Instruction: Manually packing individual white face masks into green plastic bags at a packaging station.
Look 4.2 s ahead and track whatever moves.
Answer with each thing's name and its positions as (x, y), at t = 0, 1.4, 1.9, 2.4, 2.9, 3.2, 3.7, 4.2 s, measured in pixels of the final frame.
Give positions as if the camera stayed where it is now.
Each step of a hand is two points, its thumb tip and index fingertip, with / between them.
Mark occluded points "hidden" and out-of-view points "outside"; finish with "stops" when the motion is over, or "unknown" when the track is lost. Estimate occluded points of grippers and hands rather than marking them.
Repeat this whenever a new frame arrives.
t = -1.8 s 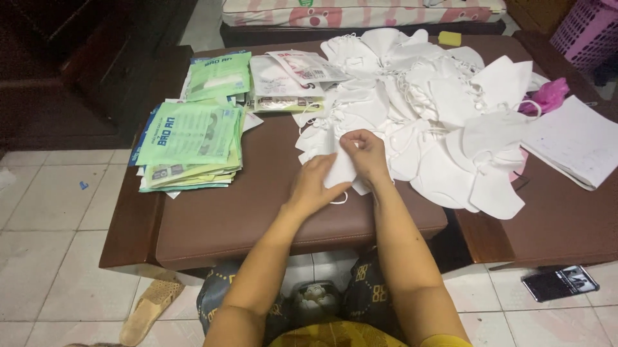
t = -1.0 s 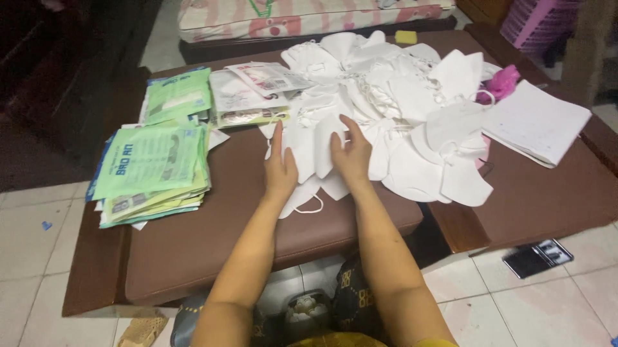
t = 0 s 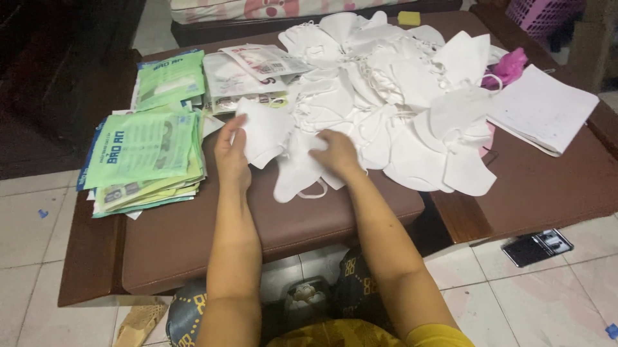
stack of white face masks: (263, 132) (297, 146) (298, 150) (290, 166) (289, 148) (291, 148) (282, 147) (287, 158)
white face mask: hidden (330, 104) (350, 106) (311, 140) hidden hidden hidden hidden
white face mask: hidden hidden hidden hidden (337, 119) (335, 120) (330, 119) (316, 147)
left hand: (241, 131)/(243, 116) (281, 146)/(278, 124) (277, 148)/(288, 141) (273, 131)/(288, 141) (271, 143)/(248, 116) (273, 143)/(279, 132) (271, 138)/(274, 131) (256, 126)/(278, 139)
right hand: (311, 150)/(317, 136) (339, 116)/(345, 110) (368, 119)/(372, 111) (337, 124)/(336, 119) (342, 136)/(359, 119) (348, 136)/(355, 127) (351, 120)/(362, 105) (334, 135)/(334, 127)

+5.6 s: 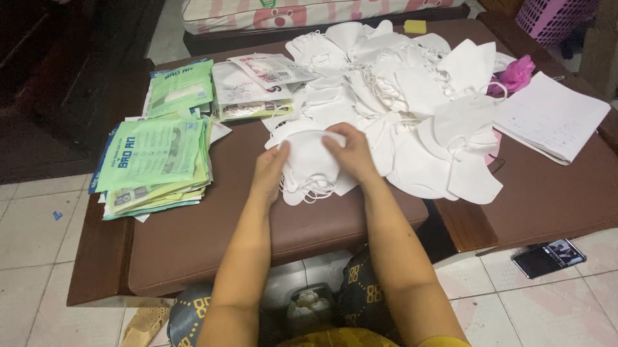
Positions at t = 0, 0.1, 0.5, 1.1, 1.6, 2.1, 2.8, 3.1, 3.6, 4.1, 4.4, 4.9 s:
stack of white face masks: (309, 159) (306, 159) (268, 140) (272, 146) (291, 149) (293, 153) (300, 157) (295, 155) (295, 155) (303, 162) (273, 147) (278, 148)
white face mask: hidden hidden (320, 146) (317, 118) hidden hidden hidden hidden hidden hidden hidden hidden
white face mask: hidden hidden hidden hidden hidden hidden hidden (340, 123) (347, 116) (305, 151) hidden hidden
white face mask: (336, 177) (336, 177) (336, 177) (336, 177) (336, 177) (336, 177) (336, 177) (336, 177) (336, 177) (336, 177) (336, 177) (331, 153)
left hand: (287, 143)/(295, 146) (290, 147)/(289, 148) (254, 143)/(240, 128) (261, 134)/(263, 131) (278, 140)/(275, 138) (279, 152)/(281, 140) (295, 145)/(289, 143) (285, 146)/(280, 140) (278, 143)/(276, 140) (290, 145)/(289, 144) (250, 134)/(251, 131) (263, 138)/(261, 137)
right hand: (324, 138)/(327, 130) (328, 131)/(330, 121) (318, 154)/(331, 138) (341, 131)/(347, 126) (310, 165)/(315, 162) (348, 129)/(361, 118) (325, 134)/(325, 131) (340, 134)/(362, 119) (369, 111)/(370, 108) (319, 138)/(320, 134) (326, 163)/(325, 138) (354, 134)/(362, 131)

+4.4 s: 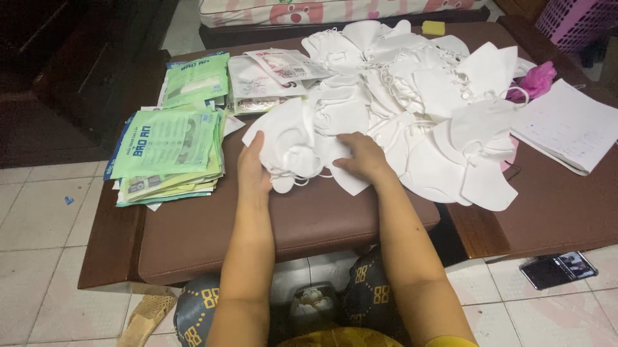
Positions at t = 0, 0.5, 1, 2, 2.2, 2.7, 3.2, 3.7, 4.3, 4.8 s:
stack of white face masks: (287, 143) (292, 144) (312, 155) (308, 152) (310, 152) (311, 165) (312, 153) (322, 140) (331, 152) (330, 146)
white face mask: (348, 172) (356, 150) (321, 144) hidden hidden hidden hidden hidden hidden hidden
white face mask: hidden hidden hidden (362, 146) (365, 148) (321, 144) hidden hidden hidden hidden
white face mask: hidden hidden hidden hidden hidden hidden (357, 127) (359, 126) (346, 139) hidden
left hand: (265, 129)/(265, 126) (278, 133)/(275, 133) (275, 128)/(292, 129) (291, 135)/(289, 137) (293, 135)/(290, 136) (294, 145)/(297, 137) (293, 137)/(293, 136) (303, 120)/(302, 123) (316, 121)/(315, 120) (327, 133)/(312, 118)
right hand: (338, 161)/(339, 137) (369, 134)/(378, 131) (332, 134)/(336, 135) (376, 157)/(368, 148) (373, 131)/(377, 129) (344, 129)/(353, 124) (371, 160)/(368, 144) (371, 160)/(371, 152) (372, 122)/(369, 115) (364, 118)/(365, 113)

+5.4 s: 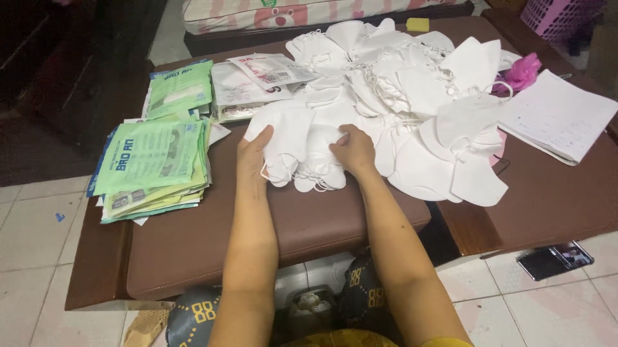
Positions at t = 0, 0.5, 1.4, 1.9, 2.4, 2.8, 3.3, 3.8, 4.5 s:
stack of white face masks: (280, 135) (163, 146) (142, 147) (205, 126) (273, 139) (308, 149) (303, 155) (284, 144) (287, 146)
white face mask: (323, 147) (178, 113) hidden hidden hidden hidden hidden hidden hidden
white face mask: hidden hidden (196, 123) (266, 120) (316, 112) (311, 135) hidden hidden hidden
white face mask: hidden hidden hidden hidden hidden hidden hidden (328, 154) (338, 136)
left hand: (277, 126)/(266, 119) (146, 138)/(138, 125) (135, 165)/(127, 145) (191, 126)/(188, 121) (256, 117)/(266, 123) (286, 129)/(292, 133) (286, 139)/(263, 110) (268, 135)/(239, 110) (273, 129)/(275, 127)
right hand: (333, 146)/(343, 129) (215, 110)/(214, 102) (204, 144)/(208, 129) (279, 126)/(283, 117) (347, 109)/(352, 106) (331, 132)/(342, 128) (348, 124)/(356, 129) (327, 151)/(339, 135) (356, 118)/(359, 117)

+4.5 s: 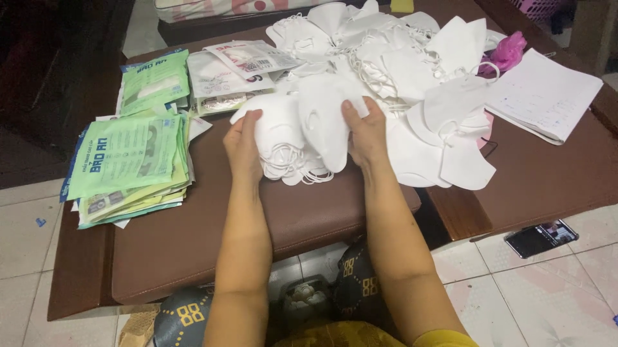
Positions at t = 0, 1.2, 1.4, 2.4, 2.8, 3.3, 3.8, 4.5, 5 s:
stack of white face masks: (275, 130) (280, 134) (285, 146) (273, 133) (267, 131) (267, 129) (289, 136) (250, 121) (278, 139)
white face mask: hidden (339, 99) (312, 111) hidden hidden hidden hidden hidden hidden
white face mask: hidden hidden hidden (318, 118) (318, 118) (322, 114) (294, 123) hidden hidden
white face mask: hidden hidden hidden hidden hidden hidden hidden (309, 135) (318, 112)
left hand: (259, 113)/(262, 111) (260, 126)/(258, 109) (269, 113)/(273, 111) (251, 116)/(250, 112) (245, 116)/(243, 112) (243, 119)/(237, 111) (263, 116)/(267, 112) (224, 111)/(221, 111) (257, 125)/(260, 112)
right hand: (343, 98)/(346, 97) (355, 101)/(377, 88) (334, 108)/(354, 88) (314, 137)/(326, 121) (314, 140)/(321, 124) (344, 110)/(349, 108) (312, 119)/(314, 115) (329, 138)/(339, 117) (342, 104)/(339, 103)

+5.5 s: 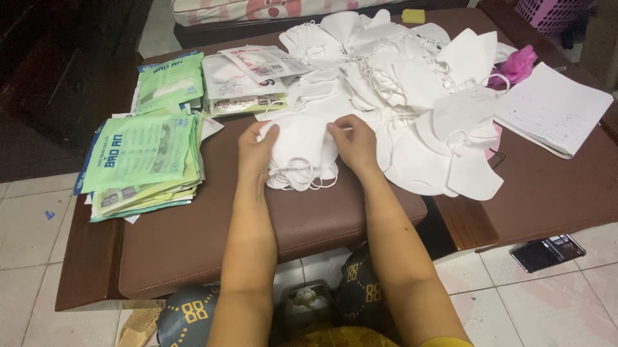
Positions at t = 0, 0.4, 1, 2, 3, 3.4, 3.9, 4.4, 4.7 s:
stack of white face masks: (296, 147) (282, 139) (306, 146) (311, 142) (248, 116) (279, 121) (286, 128) (269, 114) (272, 117)
white face mask: hidden (325, 144) (308, 140) hidden hidden hidden hidden hidden hidden
white face mask: hidden hidden hidden hidden hidden (328, 116) (314, 101) hidden hidden
left hand: (276, 126)/(274, 123) (262, 124)/(252, 110) (290, 126)/(289, 127) (296, 123)/(294, 124) (243, 119)/(254, 118) (270, 120)/(279, 122) (273, 113)/(261, 111) (260, 117)/(246, 109) (263, 117)/(247, 109)
right hand: (329, 125)/(336, 124) (336, 129)/(341, 126) (338, 114)/(340, 116) (337, 116)/(339, 114) (307, 146)/(315, 125) (301, 140)/(307, 136) (332, 114)/(333, 114) (331, 134)/(347, 124) (331, 145)/(340, 138)

